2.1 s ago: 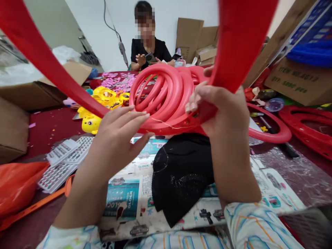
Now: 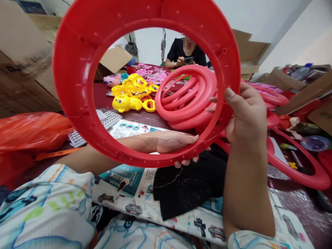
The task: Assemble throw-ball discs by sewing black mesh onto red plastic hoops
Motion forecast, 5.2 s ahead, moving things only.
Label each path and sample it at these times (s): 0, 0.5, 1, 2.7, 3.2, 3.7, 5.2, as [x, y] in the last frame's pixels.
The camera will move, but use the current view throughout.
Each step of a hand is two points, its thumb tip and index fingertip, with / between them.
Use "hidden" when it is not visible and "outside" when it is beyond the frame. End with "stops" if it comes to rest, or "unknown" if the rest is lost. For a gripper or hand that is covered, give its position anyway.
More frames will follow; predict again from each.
red plastic hoop: [148, 80] [165, 81] [152, 104] [103, 126] [99, 140] [111, 151] [123, 161]
thin copper wire strand: [179, 173] [165, 174] [207, 104] [203, 143] [202, 159] [207, 154] [204, 165]
right hand: [230, 90]/[235, 84] [159, 135]/[159, 138] [223, 93]/[228, 97] [205, 211]/[200, 195] [173, 154]/[175, 140] [182, 165]/[182, 163] [178, 173]/[177, 175]

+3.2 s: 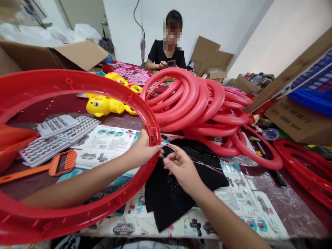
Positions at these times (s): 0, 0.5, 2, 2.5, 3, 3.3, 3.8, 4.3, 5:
red plastic hoop: [70, 154] [89, 164] [107, 174] [109, 182] [118, 179] [112, 166] [102, 153] [107, 167] [102, 159]
thin copper wire strand: [192, 158] [198, 153] [194, 164] [196, 161] [195, 150] [196, 153] [198, 161] [199, 166] [196, 160]
left hand: [163, 145]/[153, 133] [170, 182]/[169, 156] [174, 187]/[178, 180] [176, 184]/[178, 180] [176, 161]/[172, 166] [179, 174]/[174, 165] [170, 180]/[171, 166] [169, 181]/[173, 167] [164, 183]/[170, 166]
right hand: [163, 157]/[164, 142] [174, 167]/[174, 166] [170, 177]/[170, 178] [170, 175]/[171, 177] [172, 166]/[171, 168] [171, 165]/[173, 165] [169, 168]/[170, 167] [167, 168]/[170, 169] [169, 164]/[170, 165]

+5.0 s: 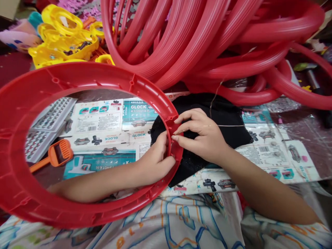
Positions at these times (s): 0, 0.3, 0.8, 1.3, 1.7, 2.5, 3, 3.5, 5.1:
red plastic hoop: [86, 145] [90, 149] [88, 146] [103, 157] [97, 160] [93, 156] [97, 162] [84, 168] hidden
thin copper wire strand: [213, 123] [210, 121] [208, 124] [208, 126] [207, 124] [209, 120] [209, 116] [207, 122] [200, 129]
left hand: [173, 153]/[177, 133] [179, 159]/[181, 139] [178, 159]/[177, 143] [179, 148]/[178, 145] [175, 153]/[180, 141] [185, 170]/[181, 144] [185, 150]/[182, 140] [176, 168]/[177, 145] unknown
right hand: [174, 135]/[174, 136] [176, 134]/[175, 137] [173, 135]/[173, 137] [171, 137]/[173, 137] [170, 138]/[172, 138] [170, 138]/[174, 136] [172, 134]/[173, 134] [170, 147]/[171, 143] [165, 158]/[169, 150]

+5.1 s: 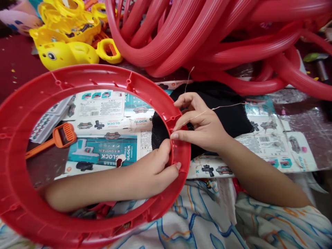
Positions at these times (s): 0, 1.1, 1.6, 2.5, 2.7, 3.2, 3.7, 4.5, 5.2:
red plastic hoop: hidden [101, 154] [98, 150] [105, 154] [105, 158] [106, 155] [109, 150] [86, 144] [93, 139]
thin copper wire strand: [205, 111] [220, 137] [201, 122] [200, 125] [199, 122] [198, 119] [202, 119] [207, 125] [192, 148]
right hand: [169, 138]/[173, 132] [179, 141]/[184, 140] [178, 132]/[183, 124] [178, 126]/[188, 126] [175, 126]/[186, 125] [174, 123]/[184, 122] [176, 120]/[189, 121] [173, 129]/[177, 127] [171, 146]/[172, 147]

